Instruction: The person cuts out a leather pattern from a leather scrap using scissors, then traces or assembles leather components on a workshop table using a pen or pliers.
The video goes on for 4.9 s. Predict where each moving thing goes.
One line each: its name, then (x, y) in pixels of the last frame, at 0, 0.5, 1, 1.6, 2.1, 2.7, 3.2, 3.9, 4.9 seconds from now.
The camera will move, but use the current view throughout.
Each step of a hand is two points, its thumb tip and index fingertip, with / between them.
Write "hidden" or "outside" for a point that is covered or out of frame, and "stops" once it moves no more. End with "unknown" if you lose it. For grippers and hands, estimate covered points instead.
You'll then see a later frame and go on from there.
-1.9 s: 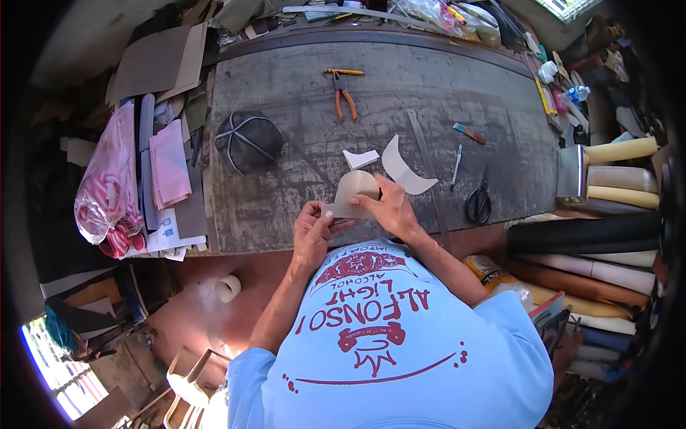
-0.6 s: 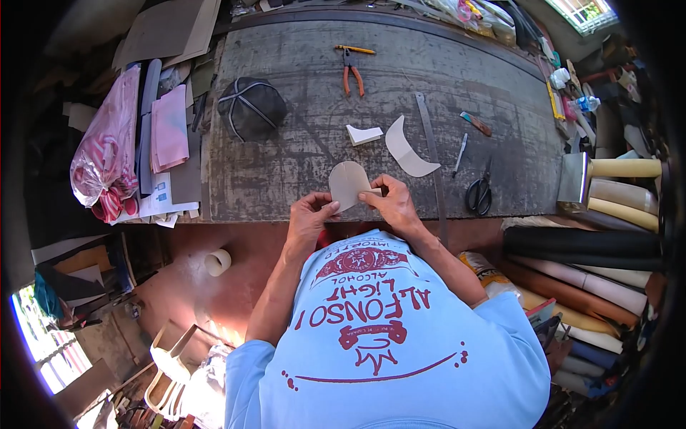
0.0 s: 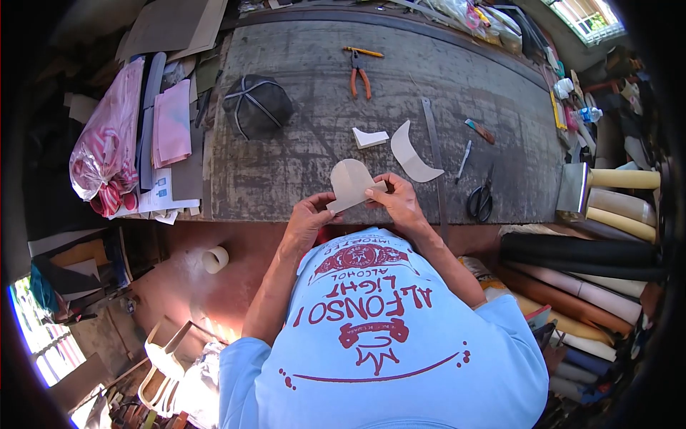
arch-shaped beige cardboard pattern with tabs: (352, 184) (346, 155) (354, 148) (349, 158) (347, 164) (274, 114) (285, 116) stops
black leather cap crown with gray piping: (257, 107) (257, 107) (257, 107) (254, 108) (253, 105) (267, 97) (274, 98) (278, 102) (280, 101)
left hand: (333, 211)/(336, 197) (327, 176)/(331, 169) (268, 145)/(268, 142) (258, 145)/(261, 141) (254, 136)/(256, 134) (251, 126)/(260, 118) (265, 141)/(266, 120) (276, 127)/(265, 121) (277, 126)/(265, 118)
right hand: (369, 190)/(371, 184) (361, 162)/(363, 157) (368, 154)/(367, 151) (363, 158)/(362, 160) (358, 162)/(358, 163) (290, 115)/(290, 117) (303, 118)/(304, 118) (311, 119)/(322, 109) (306, 123)/(323, 96)

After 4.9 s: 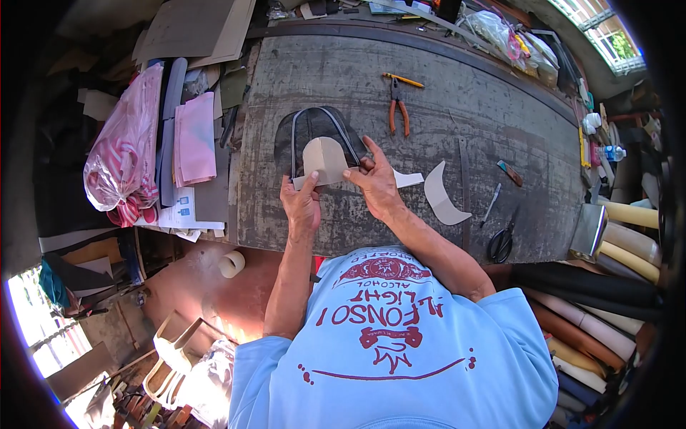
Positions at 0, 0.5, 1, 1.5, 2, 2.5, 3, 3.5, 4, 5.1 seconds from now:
arch-shaped beige cardboard pattern with tabs: (324, 162) (325, 161) (326, 161) (327, 160) (328, 164) (329, 167) (329, 170) (332, 183) (337, 203) (343, 203)
black leather cap crown with gray piping: (318, 143) (317, 141) (314, 141) (314, 142) (316, 143) (318, 145) (318, 147) (320, 158) (324, 173) (329, 178)
left hand: (315, 173)/(302, 161) (315, 173)/(303, 164) (318, 173)/(304, 163) (318, 173)/(305, 164) (319, 175)/(305, 165) (319, 177)/(308, 170) (319, 179)/(309, 174) (319, 194)/(310, 188) (324, 213)/(317, 207) (330, 212)/(319, 205)
right hand: (347, 175)/(364, 141) (347, 172)/(364, 143) (345, 168)/(363, 143) (346, 168)/(363, 143) (346, 171)/(365, 143) (347, 173)/(365, 146) (347, 175)/(365, 149) (349, 188)/(366, 163) (354, 206)/(361, 185) (353, 214)/(360, 201)

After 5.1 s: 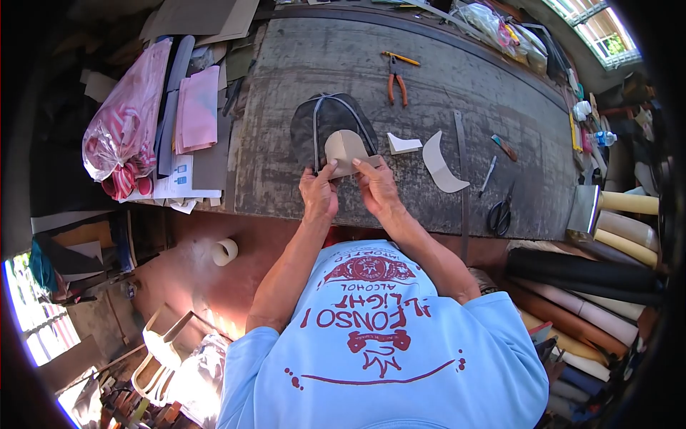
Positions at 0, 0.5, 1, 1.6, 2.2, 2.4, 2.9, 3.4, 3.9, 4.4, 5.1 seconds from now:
arch-shaped beige cardboard pattern with tabs: (346, 153) (344, 150) (277, 272) (346, 201) (343, 182) (345, 181) (345, 182) (337, 175) (325, 183) (327, 180) (332, 177)
black leather cap crown with gray piping: (333, 130) (323, 132) (267, 277) (323, 217) (319, 190) (323, 200) (311, 184) (311, 186) (308, 190) stops
left hand: (333, 162)/(322, 158) (332, 186)/(332, 178) (239, 257)/(235, 233) (328, 184)/(318, 178) (323, 155)/(323, 145) (336, 164)/(335, 153) (332, 209)/(320, 197) (326, 206)/(318, 200) (321, 200)/(318, 194) (322, 189)/(320, 177) (324, 193)/(324, 171)
right hand: (357, 161)/(363, 152) (344, 155)/(346, 141) (281, 273)/(263, 260) (350, 201)/(342, 193) (350, 182)/(348, 171) (349, 180)/(352, 169) (352, 181)/(356, 172) (346, 169)/(344, 163) (331, 177)/(334, 170) (330, 177)/(337, 165) (341, 171)/(345, 166)

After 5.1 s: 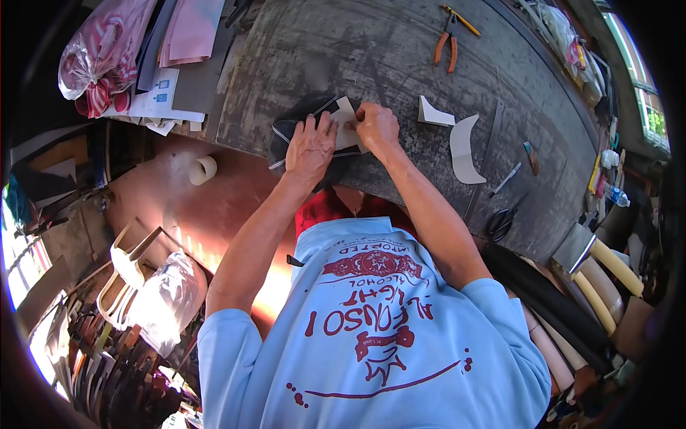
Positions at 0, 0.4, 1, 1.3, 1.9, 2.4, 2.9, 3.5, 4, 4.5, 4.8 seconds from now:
left hand: (327, 145)/(334, 119) (326, 139)/(333, 120) (328, 138)/(333, 121) (328, 145)/(334, 122) (328, 148)/(335, 124) (328, 148)/(336, 123) (327, 147)/(334, 123) (326, 143)/(331, 124) (325, 170)/(316, 147) (324, 182)/(320, 159) (351, 178)/(343, 153)
right hand: (353, 124)/(360, 118) (350, 125)/(362, 119) (349, 122)/(364, 119) (358, 133)/(369, 124) (358, 136)/(361, 129) (358, 137)/(360, 127) (363, 136)/(368, 125) (355, 137)/(338, 122) (349, 143)/(336, 131) (352, 141)/(331, 134) (351, 137)/(331, 132)

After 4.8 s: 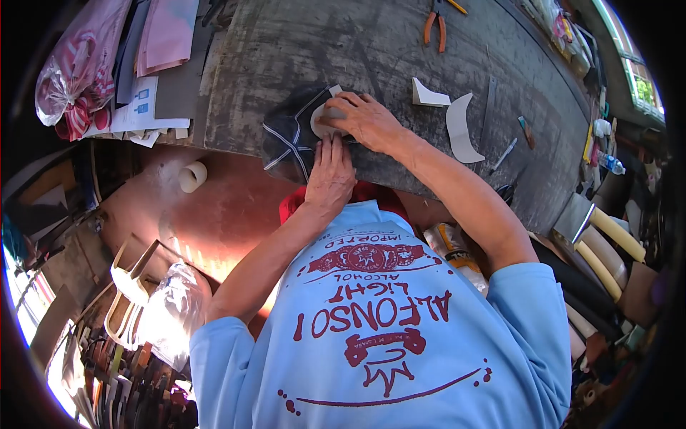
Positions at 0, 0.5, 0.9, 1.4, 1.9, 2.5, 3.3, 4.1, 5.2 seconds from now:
left hand: (350, 169)/(340, 144) (356, 151)/(341, 129) (358, 150)/(340, 132) (356, 151)/(338, 132) (342, 157)/(324, 129) (346, 156)/(339, 135) (344, 156)/(336, 132) (337, 157)/(323, 125) (343, 166)/(342, 140)
right hand: (347, 127)/(325, 123) (362, 125)/(348, 110) (360, 124)/(346, 108) unknown

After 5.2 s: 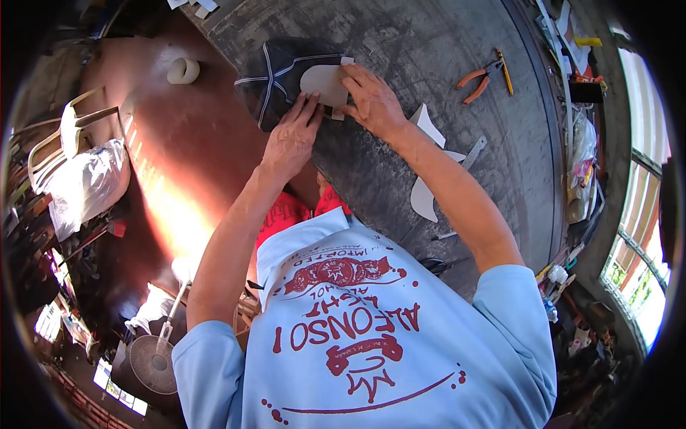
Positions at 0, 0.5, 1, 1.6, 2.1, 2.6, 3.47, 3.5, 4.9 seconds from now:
left hand: (303, 131)/(320, 106) (307, 128)/(317, 104) (318, 102)/(322, 90) (319, 98)/(322, 88) (316, 93)/(324, 76) (318, 94)/(323, 78) (321, 89)/(324, 85) (320, 89)/(324, 85) (314, 86)/(326, 81)
right hand: (343, 106)/(346, 83) (342, 105)/(344, 83) (349, 107)/(346, 79) (348, 66)/(349, 62) (349, 70)/(350, 66) (351, 69)/(356, 57) (349, 118)/(346, 97) (349, 121)/(345, 100) (348, 113)/(349, 106)

